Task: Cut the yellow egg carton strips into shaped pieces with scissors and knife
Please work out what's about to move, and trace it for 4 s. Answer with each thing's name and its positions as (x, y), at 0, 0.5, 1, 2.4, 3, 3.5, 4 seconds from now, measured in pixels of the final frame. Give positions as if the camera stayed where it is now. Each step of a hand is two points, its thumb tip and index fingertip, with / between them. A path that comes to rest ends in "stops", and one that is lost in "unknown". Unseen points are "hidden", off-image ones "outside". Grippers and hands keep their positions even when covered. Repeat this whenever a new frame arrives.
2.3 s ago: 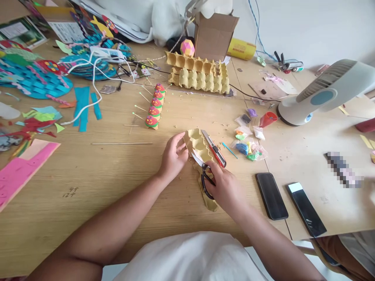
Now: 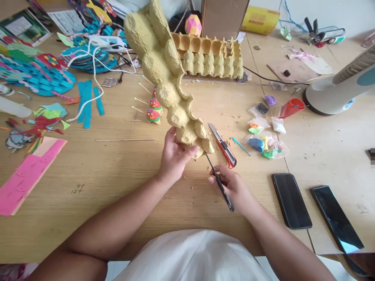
yellow egg carton strip: (173, 94) (174, 93) (176, 97) (188, 93) (188, 93) (188, 95) (188, 104)
black-handled scissors: (219, 182) (220, 177) (221, 176) (218, 176) stops
left hand: (198, 147)/(185, 126) (207, 156)/(188, 122) (207, 157)/(198, 133) (203, 151)/(195, 132) (204, 151)/(195, 133) (201, 148)/(194, 133) (197, 146)/(192, 135)

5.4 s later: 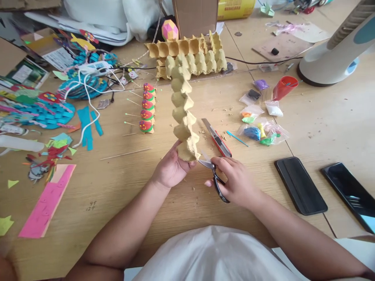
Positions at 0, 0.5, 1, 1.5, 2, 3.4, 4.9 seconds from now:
yellow egg carton strip: (183, 109) (192, 112) (178, 110) (176, 107) (176, 107) (172, 109) (174, 111)
left hand: (178, 149)/(187, 142) (176, 150)/(187, 140) (187, 154)/(188, 137) (189, 156)/(189, 138) (191, 158)/(192, 139) (189, 151)/(187, 139) (183, 149)/(184, 135)
right hand: (206, 181)/(209, 165) (208, 180)/(210, 165) (208, 179)/(210, 163) (209, 181)/(211, 165) (209, 180)/(209, 169) (205, 169)/(211, 166) (209, 176)/(211, 166)

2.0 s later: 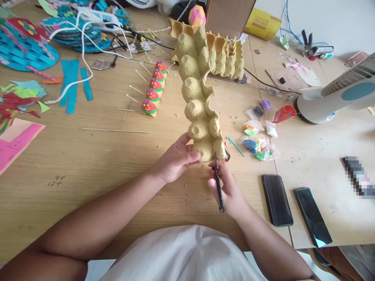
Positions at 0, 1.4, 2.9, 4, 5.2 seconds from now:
black-handled scissors: (218, 182) (214, 171) (216, 176) (216, 177) (212, 172)
left hand: (200, 155)/(202, 136) (199, 147)/(196, 134) (193, 144)/(194, 130) (195, 146)/(196, 132) (193, 142)/(194, 131)
right hand: (207, 180)/(208, 169) (203, 169)/(209, 167) (206, 176)/(209, 166) (206, 177)/(207, 174) (202, 175)/(205, 171)

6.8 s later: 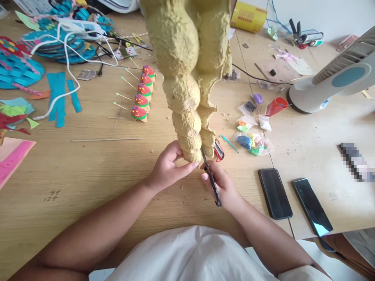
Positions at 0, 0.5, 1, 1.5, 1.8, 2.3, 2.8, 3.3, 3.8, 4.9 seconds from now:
yellow egg carton strip: (190, 87) (182, 86) (182, 84) (174, 78) (171, 81) (181, 92) (180, 97) (163, 83) (181, 95) (176, 104)
black-handled scissors: (210, 176) (208, 174) (206, 172) (204, 170) (206, 172) (208, 179) (210, 182) stops
left hand: (197, 164)/(193, 151) (196, 161)/(189, 149) (195, 158)/(189, 145) (195, 157)/(188, 142) (194, 158)/(187, 143) (190, 155)/(184, 135) (189, 155)/(186, 133) (192, 162)/(187, 146) (193, 162)/(191, 140) (184, 148)/(183, 144)
right hand: (201, 175)/(200, 171) (198, 172)/(200, 171) (195, 170)/(201, 172) (194, 169)/(199, 170) (195, 171)/(199, 170) (197, 176)/(202, 176) (200, 178)/(200, 175) (201, 177)/(201, 173) (201, 176)/(200, 172) (202, 178)/(201, 180)

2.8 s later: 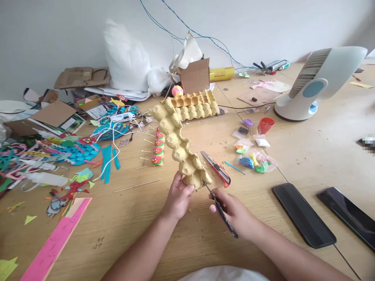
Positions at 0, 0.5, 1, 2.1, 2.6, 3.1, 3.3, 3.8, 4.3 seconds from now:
yellow egg carton strip: (180, 145) (168, 140) (180, 144) (178, 150) (179, 152) (179, 151) (183, 151) (186, 160) (186, 160)
left hand: (194, 186)/(190, 169) (199, 192)/(192, 179) (199, 191)/(194, 173) (190, 181)/(190, 177) (190, 181)/(190, 177) (195, 188)/(194, 185) (194, 187)/(195, 184) (192, 181)/(193, 179) (191, 179)/(192, 177)

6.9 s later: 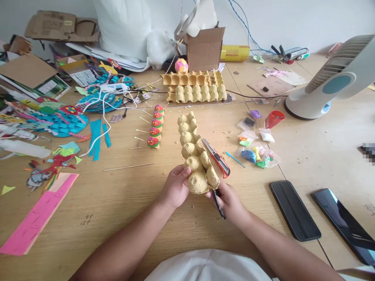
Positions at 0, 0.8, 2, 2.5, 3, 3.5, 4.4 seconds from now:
yellow egg carton strip: (195, 152) (196, 154) (199, 156) (194, 151) (190, 149) (187, 146) (173, 128)
black-handled scissors: (216, 200) (217, 199) (215, 193) (215, 193) (212, 187) (210, 190) (210, 193)
left hand: (190, 167)/(196, 166) (191, 166)/(197, 165) (191, 162)/(205, 166) (184, 159)/(197, 161) (184, 157)/(196, 160) (180, 160)/(186, 161) (183, 161)/(185, 157)
right hand: (205, 194)/(204, 186) (206, 193)/(206, 187) (208, 193)/(210, 183) (207, 192)/(208, 181) (205, 187)/(205, 177) (205, 190)/(203, 180) (201, 193)/(203, 188)

